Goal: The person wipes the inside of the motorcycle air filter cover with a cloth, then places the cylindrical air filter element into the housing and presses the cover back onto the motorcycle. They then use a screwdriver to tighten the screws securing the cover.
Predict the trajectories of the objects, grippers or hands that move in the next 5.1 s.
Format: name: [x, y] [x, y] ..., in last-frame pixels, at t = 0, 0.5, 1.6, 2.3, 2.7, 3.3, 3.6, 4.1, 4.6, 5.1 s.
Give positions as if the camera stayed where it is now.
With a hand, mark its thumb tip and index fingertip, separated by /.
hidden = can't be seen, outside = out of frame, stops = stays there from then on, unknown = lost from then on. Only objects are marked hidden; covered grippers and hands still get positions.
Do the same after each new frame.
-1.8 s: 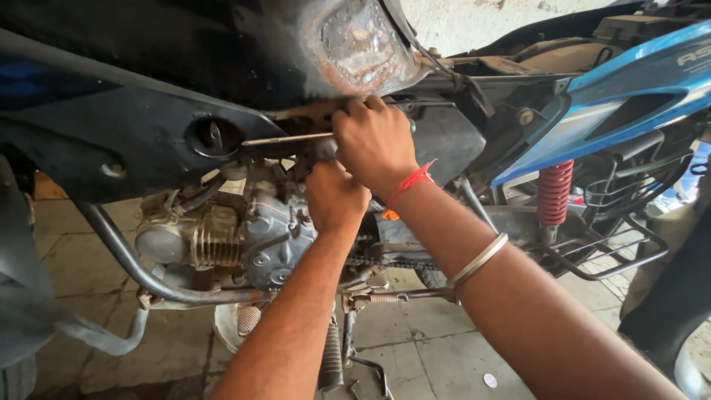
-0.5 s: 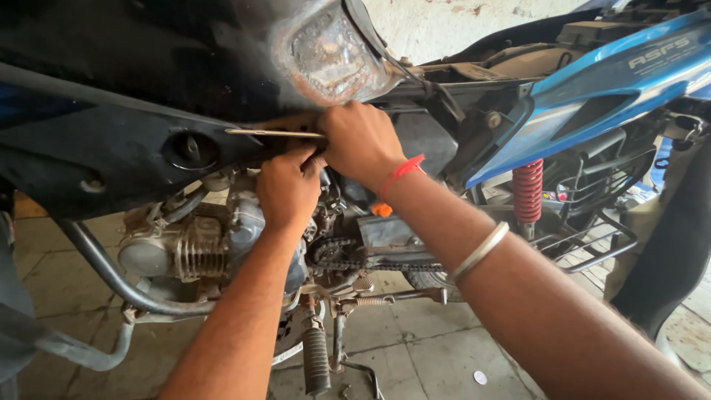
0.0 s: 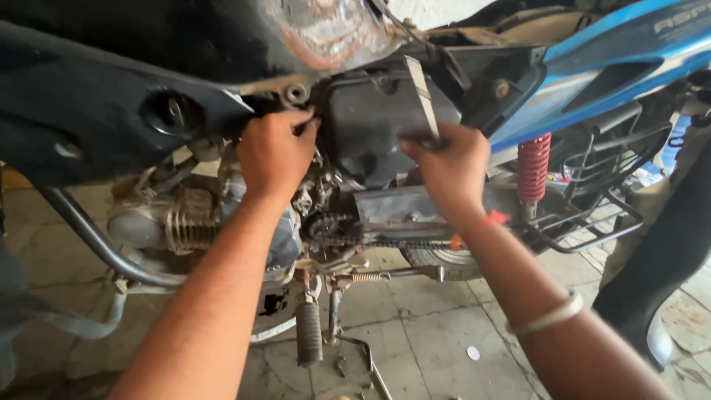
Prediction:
green-handled screwdriver: [427, 109] [422, 236] [412, 381] [430, 378] [436, 379] [454, 389] stops
left hand: [317, 118]/[310, 111] [307, 120]/[296, 120] unknown
right hand: [404, 146]/[410, 133] [419, 243]/[420, 240] [441, 389]/[441, 384] [438, 377]/[439, 374] [433, 376]/[435, 367] [375, 271]/[377, 254] [369, 263]/[345, 233] [361, 269]/[343, 231] [353, 276]/[337, 230] [352, 270]/[346, 239]

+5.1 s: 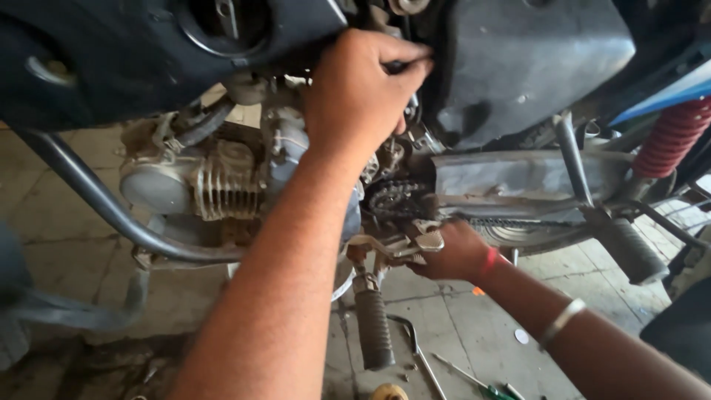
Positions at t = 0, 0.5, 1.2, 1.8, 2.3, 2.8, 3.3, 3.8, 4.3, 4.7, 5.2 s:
left hand: [432, 63]/[430, 52] [432, 69]/[434, 56] [425, 83]/[424, 69] [441, 85]/[438, 72] [452, 81]/[451, 66] [433, 88]/[413, 113] unknown
right hand: [414, 266]/[409, 228] [404, 322]/[401, 284] [385, 322]/[389, 302] [387, 282]/[391, 282] [392, 295]/[393, 296] [385, 297]/[397, 261] [403, 300]/[408, 263] [422, 291]/[432, 271] [426, 268]/[427, 241] [427, 254]/[417, 241] [435, 246]/[423, 232]

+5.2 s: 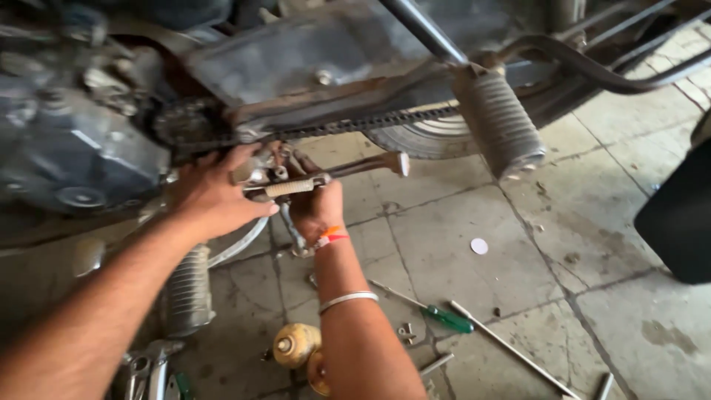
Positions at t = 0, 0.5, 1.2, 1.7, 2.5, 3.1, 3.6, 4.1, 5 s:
left hand: [273, 212]/[252, 144] [265, 202]/[248, 147] [253, 197]/[244, 150] [244, 197]/[240, 168] [233, 196]/[229, 190] [236, 191]/[225, 173] [240, 190]/[223, 162] [239, 190]/[226, 173] [252, 194]/[238, 166]
right hand: [309, 162]/[291, 148] [302, 162]/[288, 145] [301, 162]/[287, 141] [302, 167]/[294, 141] [310, 158]/[301, 150] [309, 146]/[290, 146] [320, 143]/[303, 139] [303, 146]/[279, 141] [324, 195]/[322, 205]

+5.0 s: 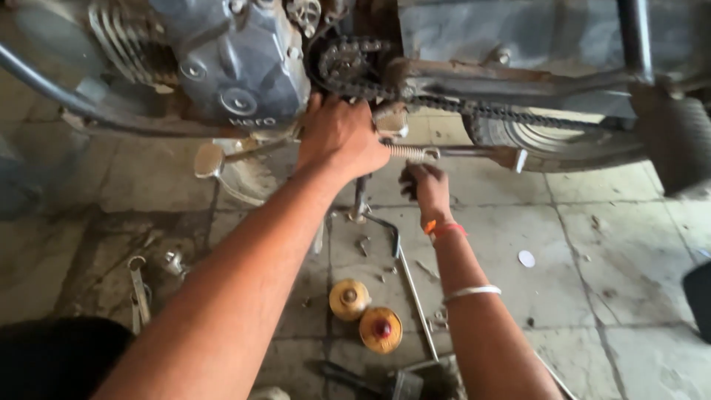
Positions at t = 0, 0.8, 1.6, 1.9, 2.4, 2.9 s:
small rusty screw: hidden hidden [594, 254] [608, 68] outside outside
left hand: [386, 140]/[371, 111] [386, 153]/[374, 131] [461, 100]/[416, 82] outside outside outside
right hand: [412, 165]/[405, 173] [451, 323]/[460, 314] [537, 214]/[544, 205] unknown

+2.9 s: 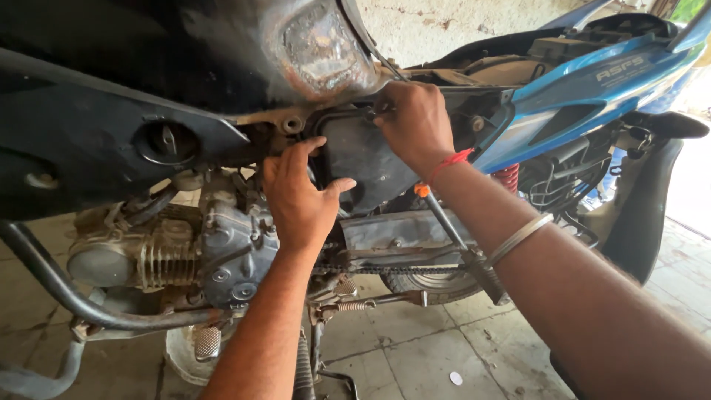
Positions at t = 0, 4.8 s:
right hand: [378, 117]/[379, 111] outside

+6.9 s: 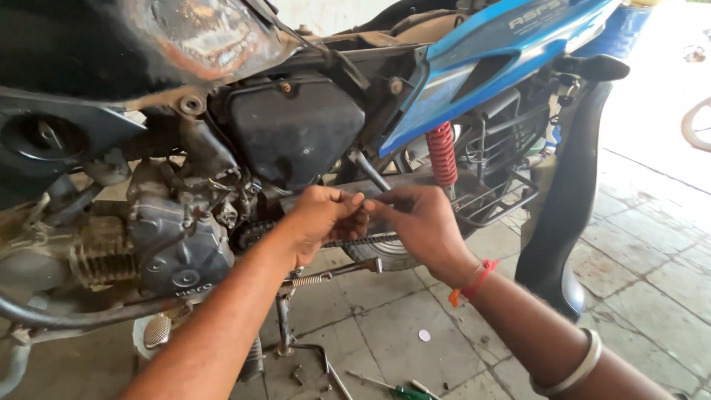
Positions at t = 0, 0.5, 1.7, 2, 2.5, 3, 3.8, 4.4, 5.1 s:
small metal screw: [364, 203] [379, 227] [373, 209] [373, 209] [368, 208] [387, 200] hidden hidden hidden
left hand: [357, 194]/[363, 207] [358, 215]/[359, 224] [367, 203]/[370, 202] [371, 208]/[373, 203] [364, 209]/[372, 201] [358, 194]/[361, 191] [264, 148]/[247, 159] stops
right hand: [371, 207]/[373, 207] [401, 227]/[383, 216] [379, 212]/[378, 203] [375, 210]/[381, 203] [375, 207]/[380, 201] [385, 187]/[384, 182] [367, 113]/[361, 111] [366, 113]/[360, 113] [365, 110]/[358, 106]

